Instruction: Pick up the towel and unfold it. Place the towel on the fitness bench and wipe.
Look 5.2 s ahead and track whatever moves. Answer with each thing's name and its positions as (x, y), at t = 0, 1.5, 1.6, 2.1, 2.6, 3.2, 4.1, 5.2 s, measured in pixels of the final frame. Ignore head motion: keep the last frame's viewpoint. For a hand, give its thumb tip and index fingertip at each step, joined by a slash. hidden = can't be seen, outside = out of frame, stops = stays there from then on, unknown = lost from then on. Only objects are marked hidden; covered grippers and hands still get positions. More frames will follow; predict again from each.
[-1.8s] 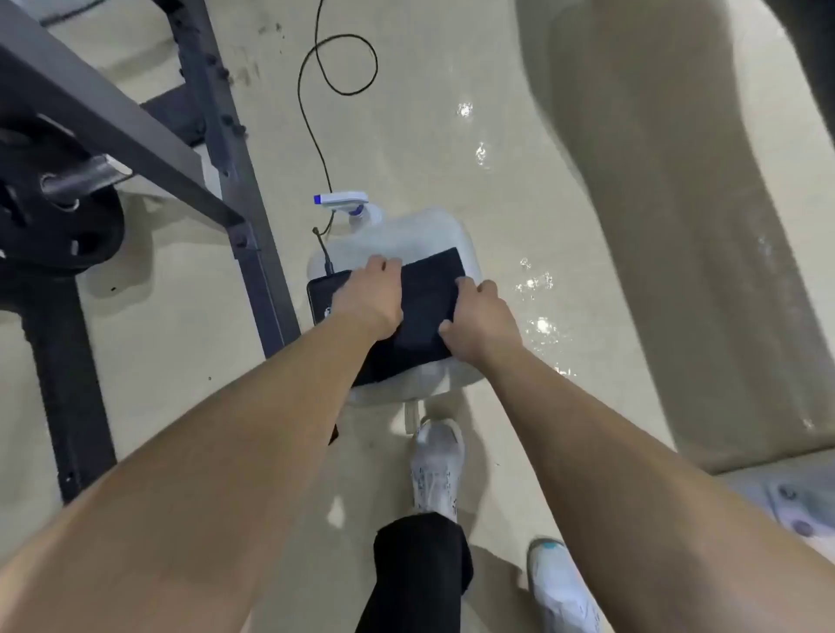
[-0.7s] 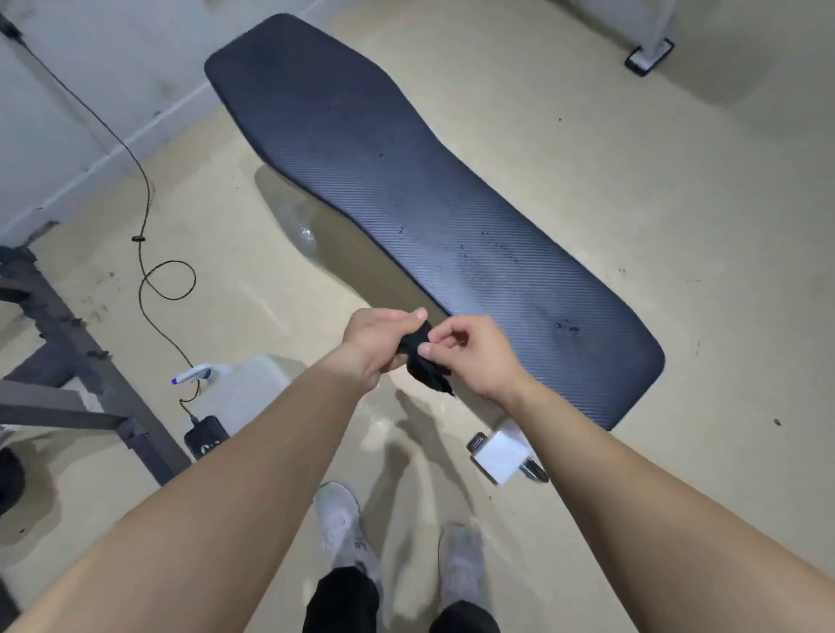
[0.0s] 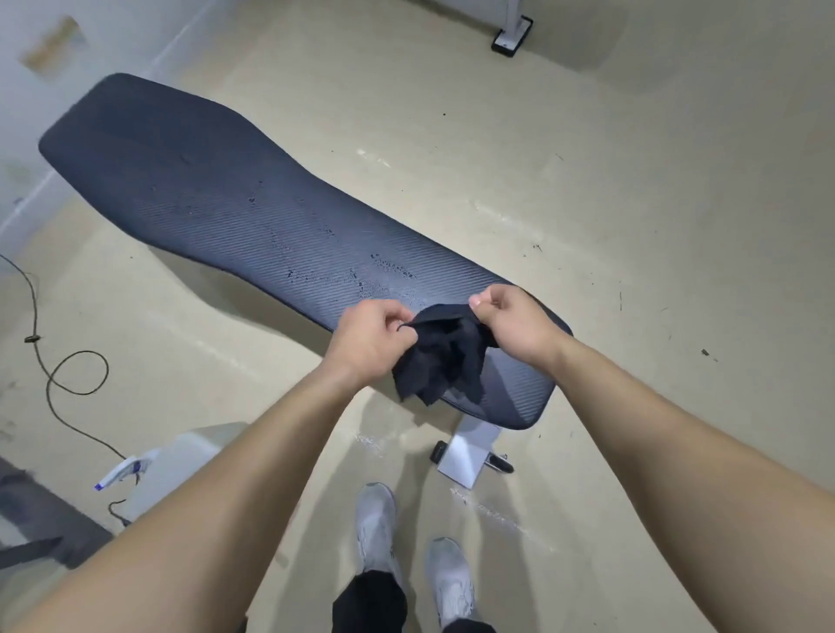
black towel: (442, 351) (472, 327) (470, 311) (504, 352) (393, 298) (383, 274) (420, 328) (263, 209)
left hand: (408, 334)/(415, 331) (464, 320)/(455, 287) (466, 292)/(457, 262) (500, 371)/(500, 337) (383, 293)/(378, 264) (373, 276)/(361, 249) (404, 329)/(385, 305) (253, 206)/(237, 186)
right hand: (468, 297)/(477, 317) (482, 330)/(496, 298) (482, 307)/(497, 277) (515, 382)/(532, 356) (398, 304)/(406, 274) (392, 283)/(395, 254) (423, 335)/(419, 307) (271, 213)/(272, 186)

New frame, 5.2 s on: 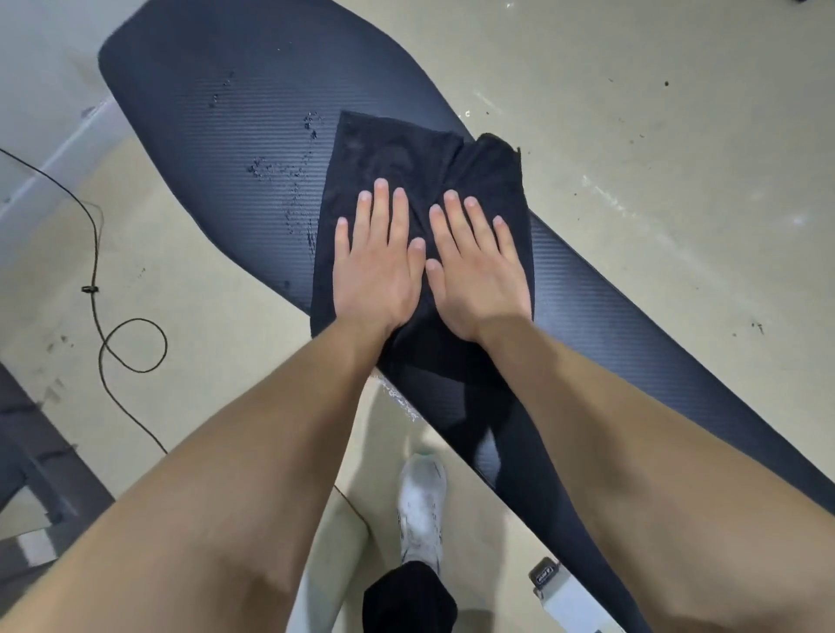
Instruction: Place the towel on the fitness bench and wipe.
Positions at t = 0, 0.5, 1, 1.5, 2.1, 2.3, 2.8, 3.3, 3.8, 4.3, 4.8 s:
black towel: (424, 245) (606, 481) (647, 503) (415, 288) (246, 119) (224, 73) (204, 34) (210, 106) (277, 234) (191, 137) (173, 51)
left hand: (410, 238)/(389, 194) (590, 492)/(570, 433) (624, 507)/(607, 446) (390, 297)/(348, 263) (226, 119)/(191, 89) (202, 71)/(168, 39) (174, 8)/outside (195, 112)/(162, 87) (236, 240)/(201, 234) (137, 131)/(154, 134) outside/(162, 24)
right hand: (438, 259)/(447, 207) (623, 527)/(627, 464) (659, 530)/(665, 468) (422, 303)/(415, 252) (246, 115)/(237, 78) (224, 68)/(211, 28) (196, 6)/outside (213, 102)/(205, 66) (287, 248)/(264, 216) (169, 140)/(156, 111) (154, 24)/(166, 14)

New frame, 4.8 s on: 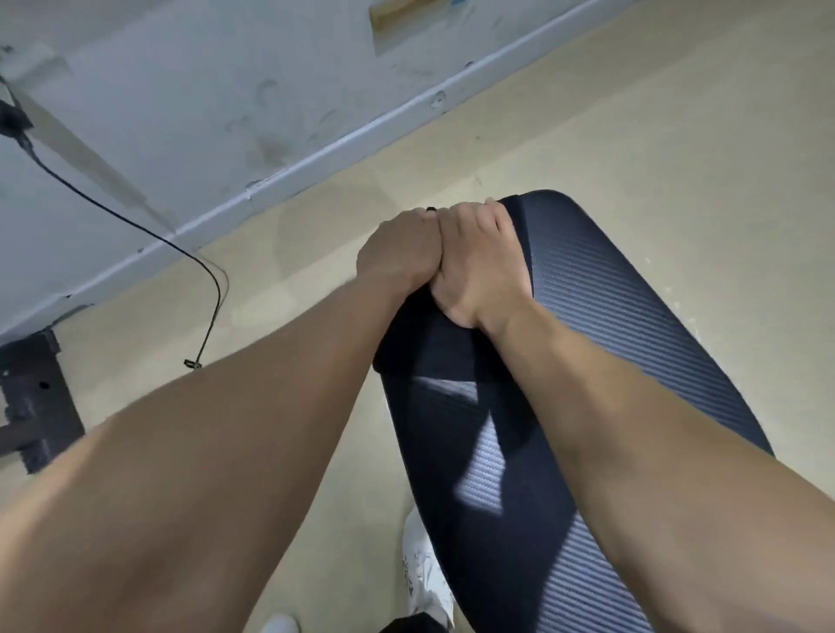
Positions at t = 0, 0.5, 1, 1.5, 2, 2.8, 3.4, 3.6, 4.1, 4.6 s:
black towel: (444, 281) (579, 387) (491, 384) (531, 275) (555, 289) (427, 293) (637, 443) (648, 579) (466, 308) (456, 459)
left hand: (426, 216)/(437, 238) (601, 359)/(595, 297) (463, 342)/(450, 289) (522, 201)/(509, 217) (591, 234)/(577, 238) (405, 242)/(410, 270) (640, 445)/(683, 393) (639, 585)/(701, 559) (412, 308)/(461, 274) (408, 464)/(466, 480)
right hand: (444, 262)/(446, 230) (617, 391)/(645, 340) (490, 396)/(496, 337) (551, 244)/(572, 204) (633, 269)/(624, 299) (410, 233)/(424, 258) (654, 471)/(718, 457) (669, 622)/outside (422, 329)/(479, 323) (382, 509)/(430, 561)

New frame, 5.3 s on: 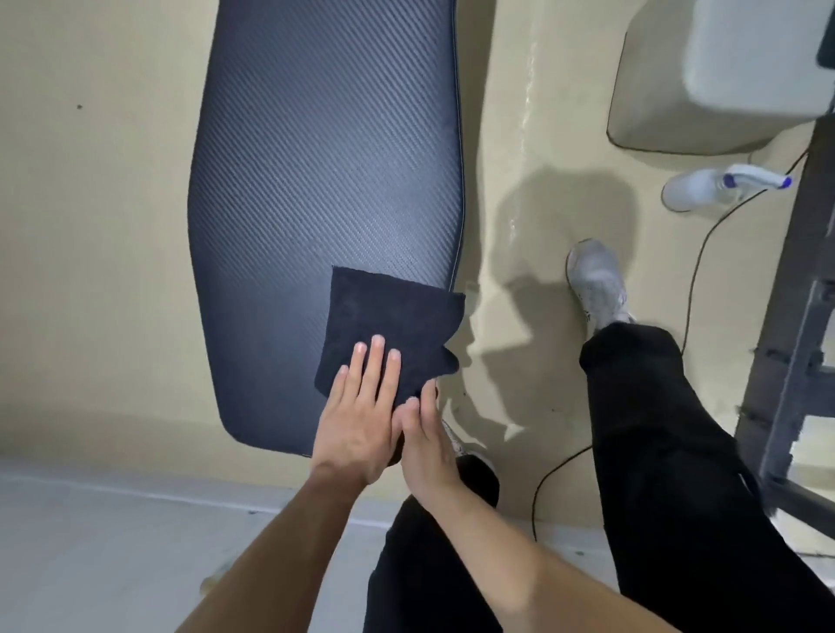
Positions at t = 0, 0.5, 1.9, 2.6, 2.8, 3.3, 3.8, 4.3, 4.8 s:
black towel: (389, 352) (418, 207) (421, 212) outside outside (413, 87) outside outside outside
left hand: (398, 396)/(385, 348) (437, 244)/(424, 171) (435, 246)/(413, 179) (434, 8)/outside (439, 3)/outside (432, 121)/(405, 44) outside outside outside
right hand: (411, 397)/(428, 376) (450, 200)/(465, 188) (450, 204)/(462, 184) outside outside (433, 54)/(445, 35) outside outside outside

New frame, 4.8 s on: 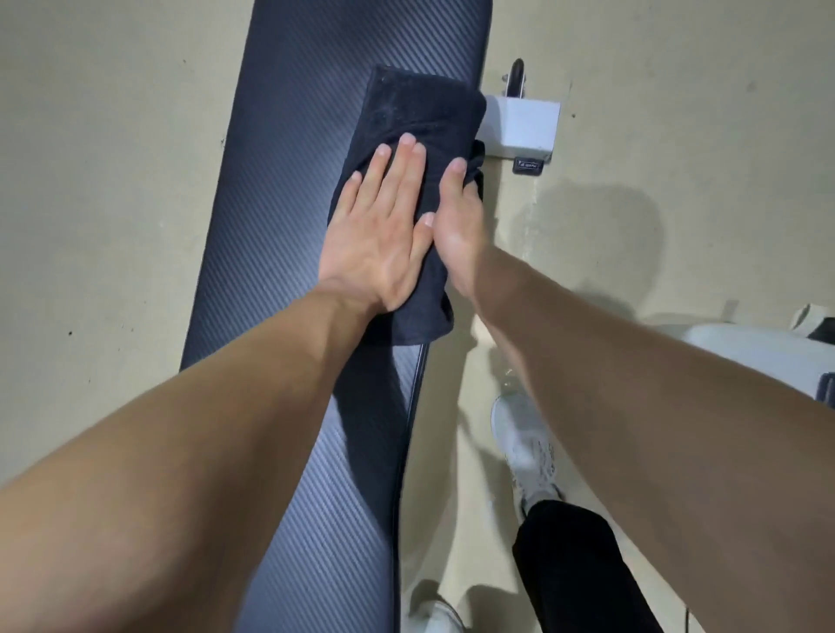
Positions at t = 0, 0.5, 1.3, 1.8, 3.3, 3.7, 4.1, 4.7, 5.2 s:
black towel: (411, 206) (394, 285) (435, 78) (403, 203) outside outside outside outside outside
left hand: (420, 213)/(405, 152) (396, 307)/(381, 246) (446, 66)/(434, 14) (411, 221)/(393, 163) (442, 3)/outside outside outside outside outside
right hand: (457, 161)/(450, 179) (437, 257)/(439, 247) (480, 32)/(481, 76) (446, 170)/(442, 198) outside outside outside outside outside

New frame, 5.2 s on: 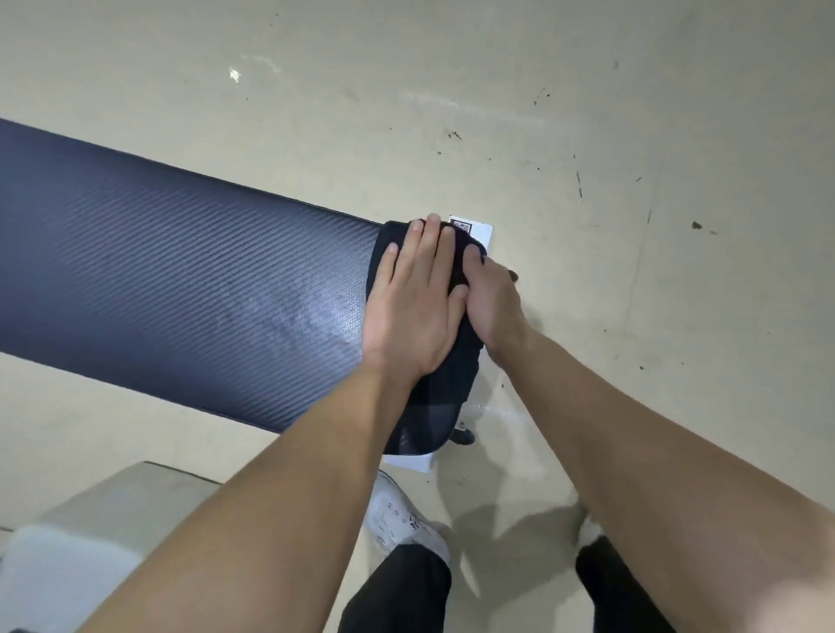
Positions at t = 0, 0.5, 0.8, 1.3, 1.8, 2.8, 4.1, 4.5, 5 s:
black towel: (428, 313) (426, 304) (395, 274) (406, 274) (366, 269) (311, 249) (227, 227) (141, 203) outside
left hand: (454, 283)/(436, 228) (461, 324)/(417, 286) (420, 262)/(363, 239) (441, 287)/(382, 257) (379, 263)/(316, 244) (323, 235)/(264, 247) (235, 213)/(194, 232) (142, 188)/(90, 202) outside
right hand: (472, 250)/(445, 268) (450, 256)/(440, 273) (387, 226)/(394, 241) (412, 244)/(391, 255) (342, 230)/(342, 230) (291, 209)/(301, 220) (192, 181)/(235, 226) (115, 161)/(144, 182) outside/(2, 128)

